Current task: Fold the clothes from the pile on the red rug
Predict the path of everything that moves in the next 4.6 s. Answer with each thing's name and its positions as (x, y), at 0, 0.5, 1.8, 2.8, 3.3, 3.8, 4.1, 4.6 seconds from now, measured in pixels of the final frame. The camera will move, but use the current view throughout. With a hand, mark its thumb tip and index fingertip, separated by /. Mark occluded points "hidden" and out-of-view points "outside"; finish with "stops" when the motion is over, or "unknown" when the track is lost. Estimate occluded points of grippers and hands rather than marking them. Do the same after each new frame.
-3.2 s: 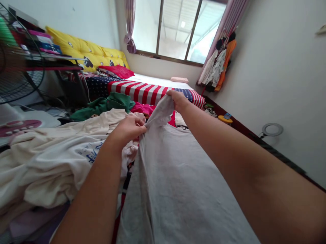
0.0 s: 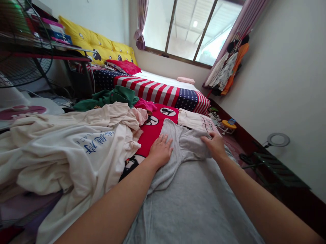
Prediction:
gray T-shirt: (190, 186) (186, 195) (194, 231) (189, 197) (189, 196) (186, 183) stops
left hand: (172, 147)/(172, 140) (172, 147)/(171, 139) outside (157, 154)/(154, 154) (152, 152)/(151, 153) (150, 153)/(149, 153) (154, 154)/(161, 146) (157, 159)/(158, 145)
right hand: (202, 138)/(203, 137) (199, 162)/(196, 157) (177, 184)/(172, 184) (191, 161)/(188, 161) (200, 159)/(194, 157) (172, 138)/(175, 131) (168, 127)/(166, 125) (165, 133)/(170, 123)

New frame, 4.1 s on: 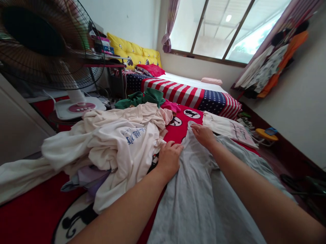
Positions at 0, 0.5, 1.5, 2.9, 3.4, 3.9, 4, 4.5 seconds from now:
gray T-shirt: (209, 186) (210, 188) (225, 214) (222, 209) (221, 208) (210, 210) (210, 214) (213, 219)
left hand: (178, 154)/(185, 147) (181, 160)/(182, 147) (168, 195)/(161, 196) (213, 179)/(215, 166) (212, 164)/(210, 149) (204, 162)/(207, 149) (204, 164)/(208, 150) (203, 166)/(210, 153)
right hand: (193, 130)/(190, 127) (190, 135)/(195, 125) (193, 218)/(188, 190) (288, 187)/(289, 189) (246, 160)/(243, 148) outside/(270, 234) outside outside

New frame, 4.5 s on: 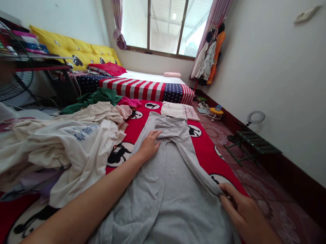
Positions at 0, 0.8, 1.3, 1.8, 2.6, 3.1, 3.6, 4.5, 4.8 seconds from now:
gray T-shirt: (166, 173) (158, 165) (162, 156) (164, 155) (168, 154) (168, 152) (168, 151) (165, 158) (160, 166)
left hand: (159, 142)/(162, 131) (155, 124)/(158, 121) (164, 121)/(157, 118) (162, 123)/(160, 121) (157, 125)/(157, 119) (158, 126)/(157, 114) (158, 126)/(152, 115) (162, 126)/(160, 122) (161, 128)/(161, 123)
right hand: (220, 195)/(214, 192) (175, 211)/(174, 209) (186, 144)/(185, 142) (185, 123)/(184, 120) (187, 120)/(187, 121) (163, 117)/(164, 116) (162, 114)/(163, 112) (184, 135)/(183, 133) (200, 172)/(198, 170)

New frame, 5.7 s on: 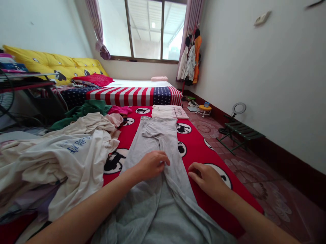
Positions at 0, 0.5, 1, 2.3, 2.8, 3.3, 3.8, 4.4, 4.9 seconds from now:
gray T-shirt: (158, 180) (158, 168) (157, 168) (154, 169) (152, 168) (156, 144) (156, 143) (157, 146) (157, 147)
left hand: (162, 164)/(171, 166) (166, 149)/(164, 138) (167, 150)/(165, 139) (109, 196)/(128, 192) (114, 225)/(129, 232) (141, 129)/(146, 132) (146, 140)/(146, 138) (148, 146)/(147, 133) (151, 146)/(154, 137)
right hand: (191, 173)/(189, 174) (188, 159)/(187, 161) (179, 144)/(180, 146) (199, 202)/(179, 200) (184, 228)/(171, 224) (169, 133)/(168, 133) (170, 140)/(171, 134) (155, 129)/(150, 125) (151, 127)/(148, 128)

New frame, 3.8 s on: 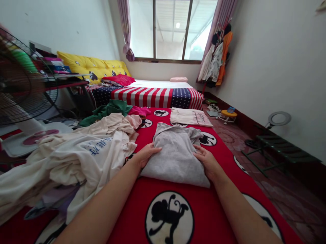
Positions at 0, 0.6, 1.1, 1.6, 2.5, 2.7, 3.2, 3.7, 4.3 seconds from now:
gray T-shirt: (175, 155) (176, 158) (176, 159) (174, 158) (175, 158) (175, 158) (175, 157) (174, 156) (180, 160)
left hand: (165, 150)/(164, 146) (166, 156)/(166, 140) (169, 156)/(173, 146) (168, 138)/(169, 129) (170, 124)/(169, 125) (171, 122)/(169, 127) (177, 135)/(172, 134) (167, 132)/(164, 122) (181, 143)/(184, 141)
right hand: (192, 153)/(192, 145) (176, 139)/(171, 133) (171, 134)/(167, 135) (178, 127)/(176, 127) (178, 125)/(177, 131) (181, 121)/(182, 125) (186, 118)/(184, 117) (181, 120)/(180, 115) unknown

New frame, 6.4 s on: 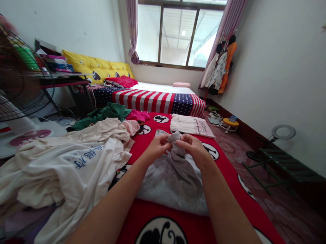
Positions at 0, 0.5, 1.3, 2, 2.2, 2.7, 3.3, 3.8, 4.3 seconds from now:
gray T-shirt: (172, 178) (171, 176) (174, 170) (175, 167) (174, 170) (174, 167) (174, 169) (175, 164) (171, 211)
left hand: (176, 144)/(175, 138) (177, 138)/(174, 136) (158, 144)/(158, 136) (165, 131)/(163, 129) (164, 135)/(159, 129) (163, 135)/(166, 129) (155, 163)/(151, 152) (146, 182)/(157, 180) outside/(138, 240)
right hand: (177, 142)/(182, 142) (180, 136)/(178, 137) (191, 145)/(200, 134) (195, 142)/(198, 130) (193, 144)/(198, 134) (193, 143)/(193, 133) (193, 145)/(192, 139) (200, 201)/(189, 190) outside

